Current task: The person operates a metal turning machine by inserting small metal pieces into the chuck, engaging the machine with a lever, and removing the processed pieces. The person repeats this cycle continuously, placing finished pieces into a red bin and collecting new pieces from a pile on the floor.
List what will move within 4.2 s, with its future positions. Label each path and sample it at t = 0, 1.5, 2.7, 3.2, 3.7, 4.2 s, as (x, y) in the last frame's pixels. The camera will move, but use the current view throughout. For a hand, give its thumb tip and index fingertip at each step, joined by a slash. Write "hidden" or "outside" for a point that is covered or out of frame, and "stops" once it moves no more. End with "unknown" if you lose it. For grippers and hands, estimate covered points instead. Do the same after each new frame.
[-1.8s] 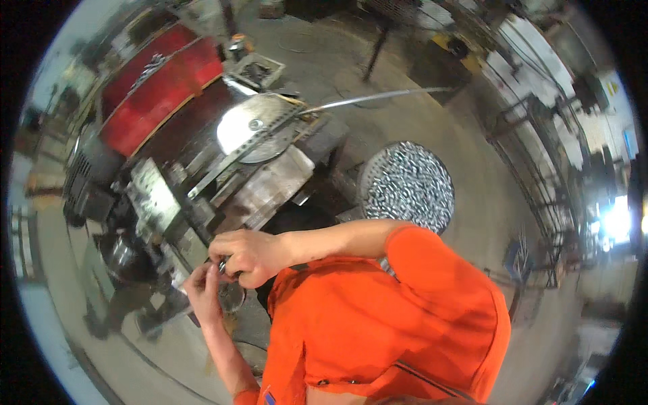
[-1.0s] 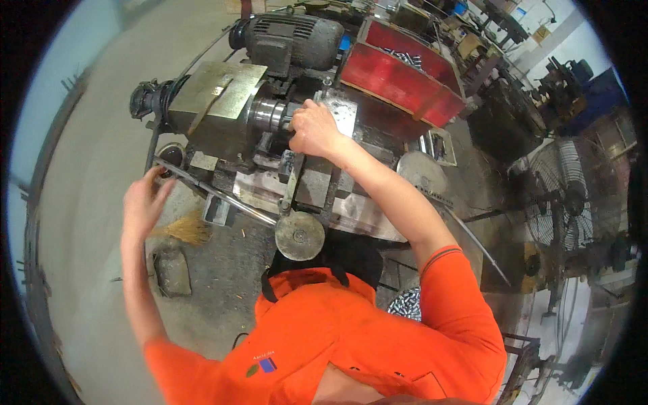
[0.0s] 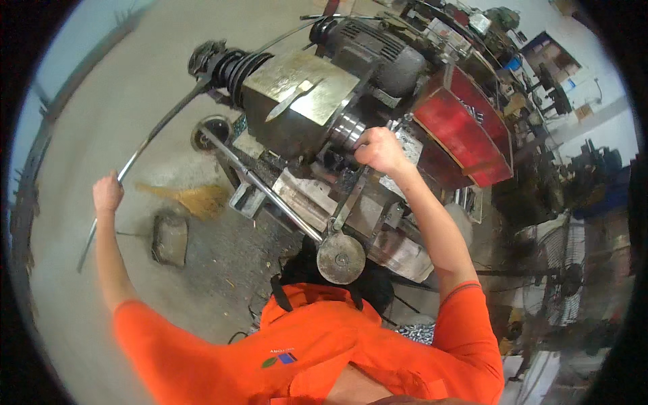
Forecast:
long steel chuck lever: (142, 147) (148, 169) (148, 169) (148, 169) (148, 169) (154, 155)
steel feed lever with small disc: (263, 187) (247, 188) (260, 187) stops
steel feed lever with large disc: hidden (429, 304) (474, 303) stops
left hand: (115, 182)/(113, 178) (227, 153)/(226, 155) (221, 176)/(215, 175) (245, 202)/(232, 198) (231, 211)/(225, 202) (135, 184)/(129, 193)
right hand: (362, 156)/(358, 148) (405, 340)/(406, 335) (439, 307)/(462, 298) (416, 306)/(422, 298) (424, 225)/(427, 208) (353, 154)/(355, 148)

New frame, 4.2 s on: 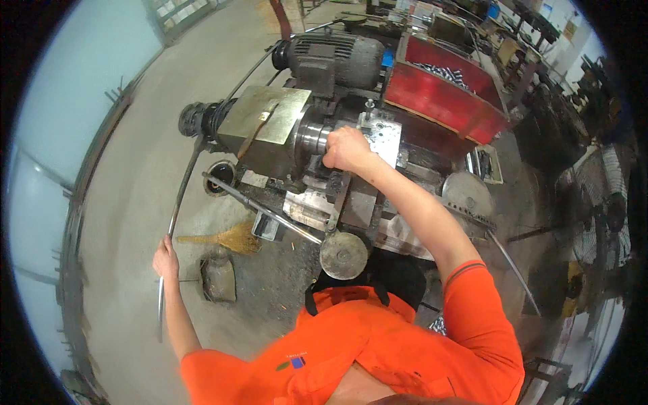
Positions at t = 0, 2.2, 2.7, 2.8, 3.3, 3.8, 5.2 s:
long steel chuck lever: (177, 208) (227, 209) (227, 209) (227, 209) (227, 209) (227, 209) (194, 207)
small shiny metal piece: hidden (458, 308) (456, 304) (466, 303) (453, 266) (385, 254) (333, 139)
left hand: (167, 235)/(165, 243) outside/(395, 340) unknown
right hand: (335, 157)/(338, 151) (455, 313)/(458, 307) (455, 307)/(458, 307) (458, 308)/(461, 304) (447, 294)/(449, 272) (394, 286)/(392, 268) (336, 153)/(333, 147)

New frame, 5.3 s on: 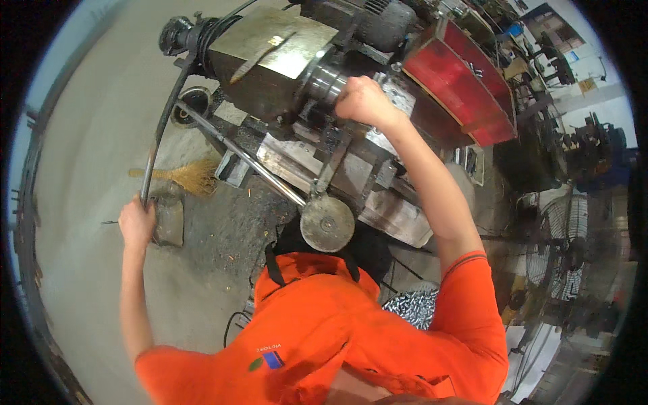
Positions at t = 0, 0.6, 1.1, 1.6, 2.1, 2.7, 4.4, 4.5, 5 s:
long steel chuck lever: (157, 142) (119, 151) (119, 151) (119, 151) (119, 151) (119, 151) (145, 143) (161, 134) (180, 145)
steel feed lever with large disc: (476, 271) (476, 271) (478, 270) (436, 278) (418, 269) (476, 270) (483, 274) stops
small shiny metal piece: (344, 90) (339, 96) (339, 96) (339, 96) (339, 96) (339, 96) (325, 89) (338, 91) hidden
left hand: (144, 203)/(137, 202) (154, 146)/(148, 136) (210, 165)/(208, 158) (198, 117)/(199, 125) (199, 117)/(198, 121) (199, 119)/(202, 128) (128, 182)/(132, 199) (150, 188)/(144, 201) (222, 160)/(215, 146)
right hand: (345, 107)/(344, 102) (384, 133)/(379, 111) (471, 255)/(478, 242) (431, 305)/(437, 301) (395, 309)/(395, 301) (469, 274)/(485, 267) (331, 105)/(335, 100) (346, 107)/(351, 101) (438, 158)/(438, 130)

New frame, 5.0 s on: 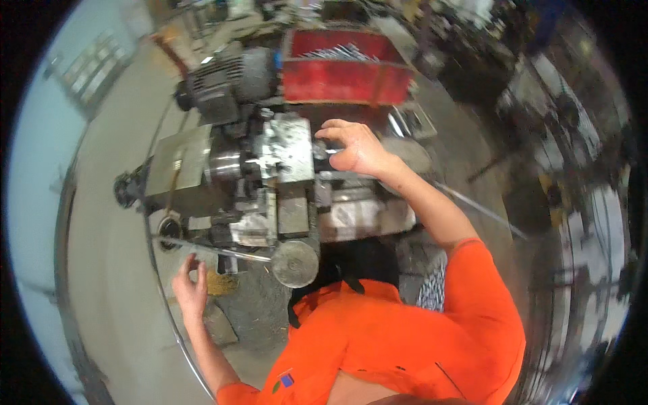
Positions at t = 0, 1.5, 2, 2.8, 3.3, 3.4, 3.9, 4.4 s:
long steel chuck lever: (157, 268) (157, 268) (157, 268) (159, 282) (148, 276) (135, 283) (141, 296) (141, 296)
small shiny metal piece: hidden (366, 218) (297, 227) (248, 164) stops
left hand: (200, 265)/(191, 258) (299, 221)/(295, 217) (299, 228)/(300, 239) (179, 326)/(174, 327) (159, 327)/(156, 328) (141, 325)/(138, 323) (185, 281)/(180, 278) (210, 267)/(206, 260)
right hand: (338, 156)/(323, 134) (380, 248)/(367, 230) (323, 244)/(306, 237) (259, 174)/(251, 170) (258, 174)/(257, 170) (261, 174)/(259, 171) (310, 175)/(296, 161) (467, 205)/(467, 187)

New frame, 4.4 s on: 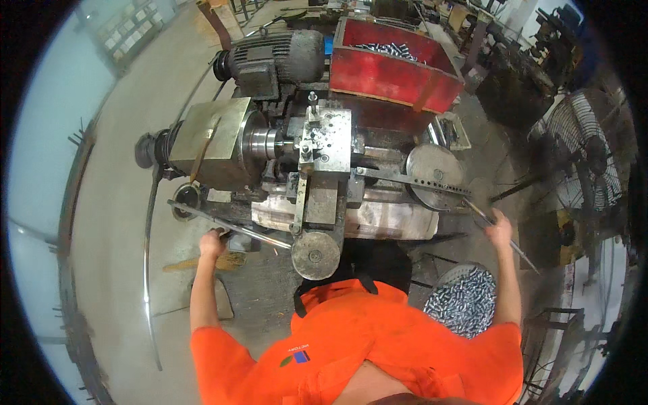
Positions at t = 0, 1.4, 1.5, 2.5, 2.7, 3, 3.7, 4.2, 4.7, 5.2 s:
long steel chuck lever: (147, 248) (147, 248) (147, 248) (147, 248) (147, 248) (147, 248) (143, 248) (171, 248) (167, 228) (181, 239)
steel feed lever with large disc: (502, 233) (479, 240) (498, 237) (499, 232) (500, 237) stops
small shiny metal piece: (287, 144) (287, 144) (287, 144) (287, 144) (287, 144) (287, 144) (287, 139) (305, 130) hidden hidden
left hand: (223, 239)/(220, 231) (205, 206)/(207, 212) (207, 203)/(209, 207) (236, 247)/(228, 241) (245, 247)/(235, 244) (180, 233)/(181, 238) (150, 264)/(146, 272) (186, 274)/(178, 281) (186, 270)/(174, 264) (250, 209)/(246, 211)
right hand: (490, 229)/(493, 211) (489, 264)/(496, 256) (500, 247)/(507, 237) (492, 237)/(506, 224) (485, 230)/(496, 213) (375, 162)/(363, 142) (290, 155)/(289, 149) (310, 138)/(315, 132) (394, 136)/(386, 112) (488, 243)/(490, 233)

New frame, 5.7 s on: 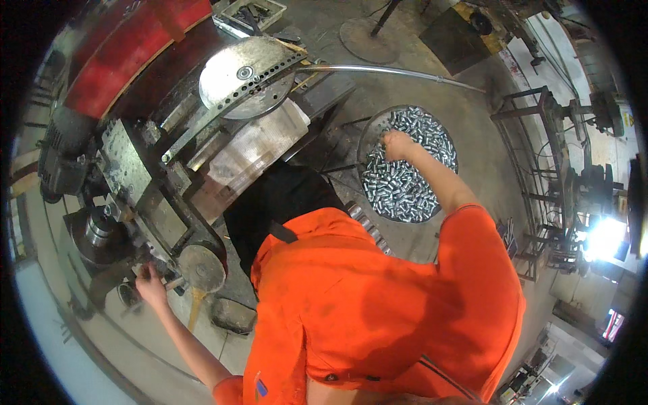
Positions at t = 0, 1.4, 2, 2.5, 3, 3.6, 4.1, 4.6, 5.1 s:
long steel chuck lever: (137, 349) (137, 349) (137, 349) (151, 342) (148, 352) (153, 359) stops
steel feed lever with small disc: (172, 285) (172, 285) (172, 285) (172, 285) (172, 285) (172, 285) (172, 285) (162, 291) (160, 289)
steel feed lever with large disc: (400, 72) (400, 72) (400, 72) (400, 72) (400, 72) (400, 72) (391, 68) (363, 127) (341, 137)
small shiny metal piece: (383, 140) (200, 224) (107, 215) (112, 203) (113, 195) (113, 201) stops
left hand: (149, 263)/(149, 265) (206, 221)/(211, 223) (144, 329)/(132, 324) (192, 358)/(188, 362) (176, 376)/(173, 378) (190, 283)/(181, 284) (166, 296)/(164, 295) (138, 294)/(143, 290) (139, 293)/(146, 290)
right hand: (389, 153)/(387, 146) (241, 234)/(211, 232) (130, 218)/(121, 213) (123, 206)/(119, 204) (126, 203)/(121, 200) (200, 134)/(177, 127) (392, 75)/(387, 57) (391, 162)/(386, 153) (373, 184)/(364, 173)

